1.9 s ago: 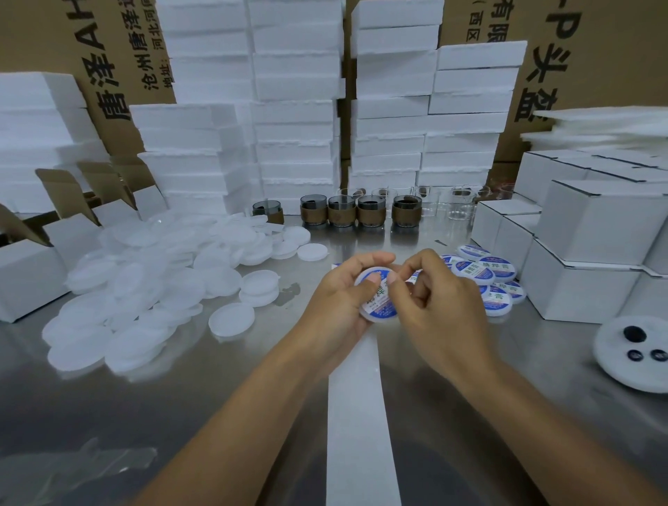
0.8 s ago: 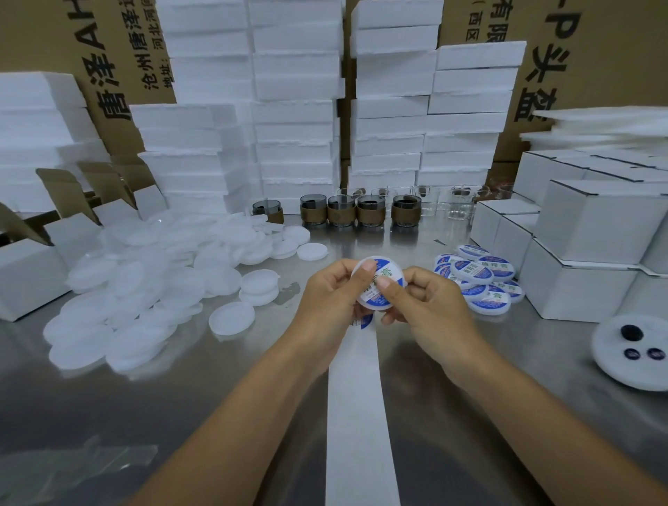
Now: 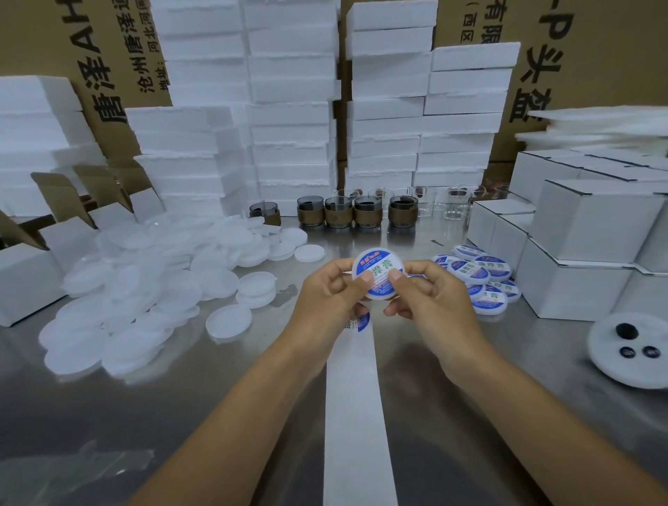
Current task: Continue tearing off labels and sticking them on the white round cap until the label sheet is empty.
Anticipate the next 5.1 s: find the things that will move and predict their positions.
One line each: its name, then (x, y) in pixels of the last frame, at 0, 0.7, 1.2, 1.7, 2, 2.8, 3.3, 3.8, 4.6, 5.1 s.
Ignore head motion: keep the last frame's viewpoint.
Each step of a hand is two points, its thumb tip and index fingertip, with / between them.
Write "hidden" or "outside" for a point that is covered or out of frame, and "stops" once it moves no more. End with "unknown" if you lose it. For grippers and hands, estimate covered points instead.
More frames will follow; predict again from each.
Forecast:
white round cap: (378, 273) (373, 276) (468, 273) (446, 280) (447, 280) (452, 282) stops
white round cap: (229, 321) (229, 321) (229, 321) (229, 321) (255, 289) (344, 266) (350, 289) (292, 277) (325, 307) (328, 308)
round blue and white label: hidden (351, 320) (351, 320) (351, 320) (351, 320) (351, 320) (350, 321) (350, 322) (363, 303) (366, 301)
left hand: (372, 272)/(373, 264) (357, 260)/(371, 268) (332, 254)/(334, 248) (318, 275)/(327, 267) (261, 290)/(264, 280) (336, 246)/(349, 250) (360, 270)/(375, 262) (291, 257)/(302, 246) (354, 287)/(357, 283) (357, 288)/(361, 287)
right hand: (389, 268)/(388, 269) (380, 273)/(376, 272) (473, 270)/(481, 261) (461, 271)/(454, 263) (414, 291)/(408, 289) (381, 280)/(377, 270) (367, 279)/(367, 276) (355, 316)/(367, 282) (364, 294)/(370, 262) (370, 294)/(374, 278)

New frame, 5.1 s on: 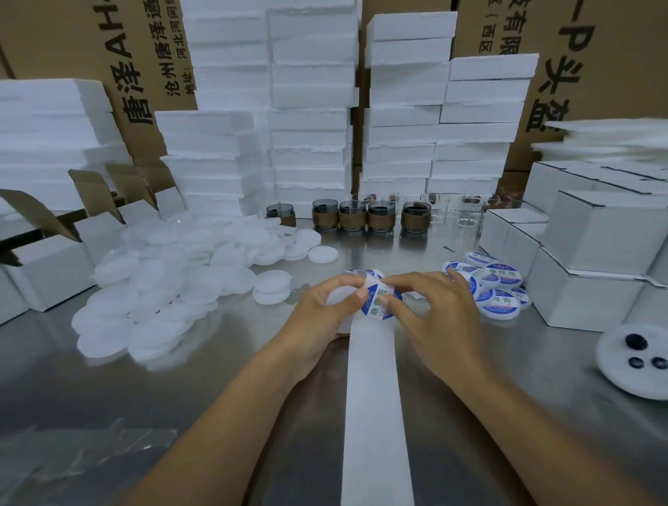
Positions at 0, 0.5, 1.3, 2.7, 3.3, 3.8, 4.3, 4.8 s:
white round cap: (342, 306) (342, 301) (303, 278) (365, 298) (363, 297) (366, 300) (374, 299) (372, 294)
round blue and white label: (378, 302) (379, 305) (397, 283) (365, 297) (364, 295) (366, 299) (374, 299) (372, 294)
left hand: (369, 289)/(374, 288) (368, 278)/(368, 284) (324, 254)/(320, 257) (341, 252)/(383, 273) (333, 254)/(377, 275) (341, 256)/(382, 276) (377, 270)/(398, 268) (382, 277)/(396, 265)
right hand: (382, 295)/(386, 280) (388, 299)/(382, 291) (386, 279)/(385, 282) (367, 287)/(373, 286) (370, 285)/(377, 284) (369, 289)/(375, 289) (377, 285)/(385, 288) (387, 282)/(386, 283)

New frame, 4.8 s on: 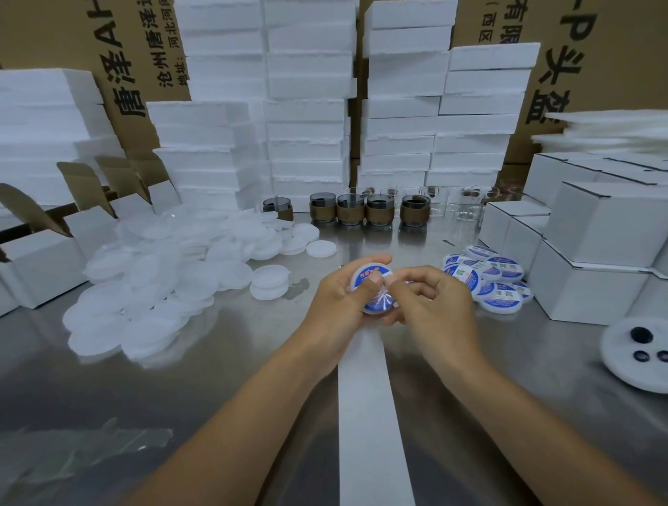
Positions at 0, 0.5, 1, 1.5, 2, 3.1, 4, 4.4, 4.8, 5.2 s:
white round cap: (373, 288) (370, 285) (376, 296) (387, 281) (392, 272) (504, 269) (524, 307) stops
white round cap: (270, 275) (270, 275) (270, 275) (270, 275) (270, 275) hidden (277, 275) (376, 279) (356, 285) (326, 276)
round blue and white label: (373, 288) (370, 285) (376, 296) (387, 281) (392, 272) (504, 266) (524, 306) stops
left hand: (383, 271)/(397, 258) (373, 269)/(389, 258) (378, 269)/(394, 269) (382, 271)/(387, 273) (389, 284)/(387, 268) (301, 262)/(311, 252) (287, 256)/(290, 270) (355, 269)/(378, 272) (371, 272)/(381, 266) (333, 253)/(345, 250)
right hand: (388, 276)/(387, 277) (379, 279)/(410, 271) (381, 272)/(376, 297) (387, 268)/(385, 275) (405, 260)/(406, 260) (498, 278)/(494, 269) (441, 269)/(433, 257) (387, 280)/(383, 270) (370, 283)/(372, 279) (378, 298)/(367, 266)

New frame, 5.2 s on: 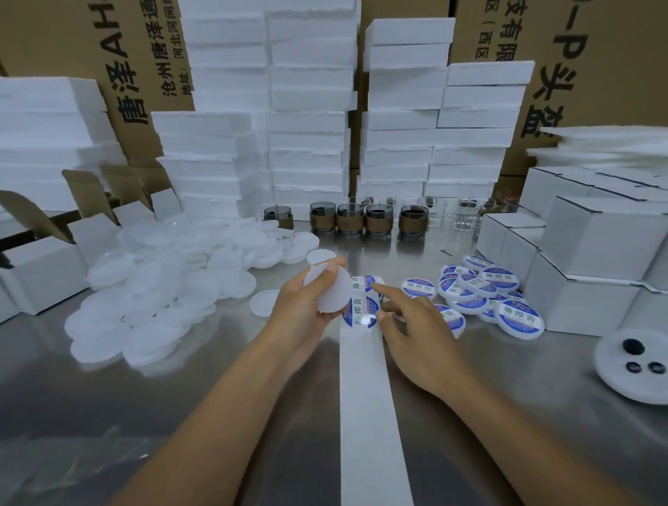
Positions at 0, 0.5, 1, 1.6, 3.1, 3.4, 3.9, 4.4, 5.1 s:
white round cap: (328, 287) (323, 299) (340, 311) (342, 311) (361, 295) (363, 297) (368, 300) (373, 300) (379, 302)
long white label strip: (366, 401) (399, 396) (381, 400) (385, 400) (362, 404) stops
round blue and white label: (361, 312) (384, 301) (378, 311) (380, 310) (364, 293) (366, 295) (368, 298) (372, 300) (378, 301)
left hand: (334, 263)/(346, 260) (335, 277)/(339, 268) (366, 286)/(370, 283) (366, 280)/(376, 293) (323, 247)/(375, 267) (329, 249)/(377, 270) (337, 248)/(385, 273) (380, 282)/(390, 272) (390, 294)/(398, 267)
right hand: (378, 307)/(367, 276) (392, 287)/(395, 276) (379, 300)/(381, 273) (376, 303)/(380, 286) (368, 288)/(378, 292) (366, 289)/(372, 285) (370, 292)/(376, 290) (375, 290)/(382, 292) (388, 284)/(393, 296)

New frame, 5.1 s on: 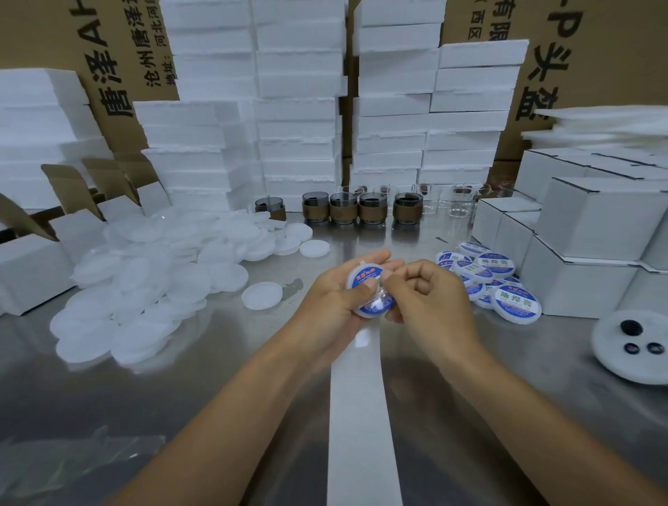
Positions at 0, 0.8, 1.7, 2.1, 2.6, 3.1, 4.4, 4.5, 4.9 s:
white round cap: (372, 290) (366, 286) (377, 270) (395, 257) (491, 265) hidden hidden hidden hidden
long white label strip: (358, 396) (358, 396) (358, 396) (358, 396) (358, 396) (375, 390) (436, 345) (425, 342) (384, 361)
round blue and white label: (372, 290) (366, 286) (377, 270) (395, 257) (491, 263) hidden hidden hidden hidden
left hand: (384, 282)/(392, 254) (365, 257)/(390, 248) (384, 282)/(378, 263) (349, 253)/(363, 253) (334, 285)/(325, 272) (361, 300)/(353, 292) (363, 257)/(337, 233) (360, 250)/(336, 228) (358, 259)/(329, 228)
right hand: (382, 272)/(387, 285) (364, 279)/(360, 288) (393, 260)/(390, 267) (414, 251)/(411, 253) (489, 265)/(504, 249) (372, 286)/(381, 276) (415, 274)/(420, 264) (411, 282)/(417, 273) (388, 306)/(378, 292)

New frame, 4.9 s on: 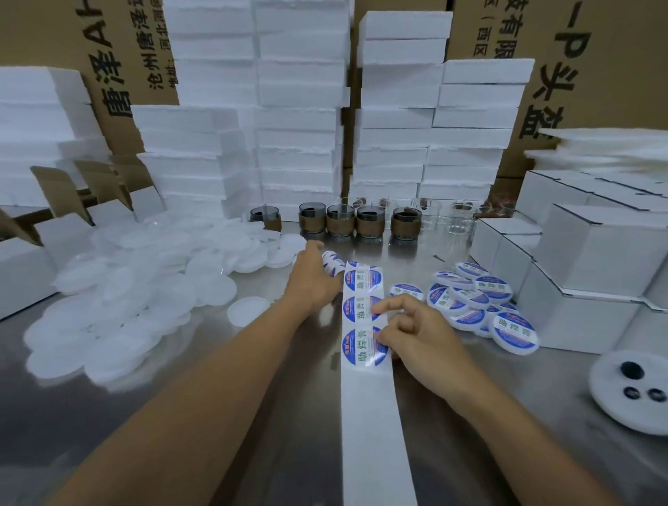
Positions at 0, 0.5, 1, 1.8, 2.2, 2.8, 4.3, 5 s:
white round cap: (248, 311) (255, 308) (261, 306) (334, 307) (352, 308) (315, 318) (318, 338) (315, 334)
long white label strip: (369, 391) (368, 410) (368, 410) (368, 410) (368, 410) (368, 410) (360, 409) (369, 412)
left hand: (351, 277)/(323, 243) (277, 291)/(266, 267) (274, 309)/(271, 285) (330, 295)/(331, 262) (344, 279)/(361, 279) (328, 294)/(345, 276) (343, 310)/(357, 315) (337, 309)/(349, 319)
right hand: (377, 331)/(367, 316) (390, 324)/(381, 320) (382, 318)/(376, 318) (340, 312)/(348, 308) (359, 315)/(366, 319) (356, 314)/(360, 303) (349, 334)/(357, 301) (356, 329)/(356, 323)

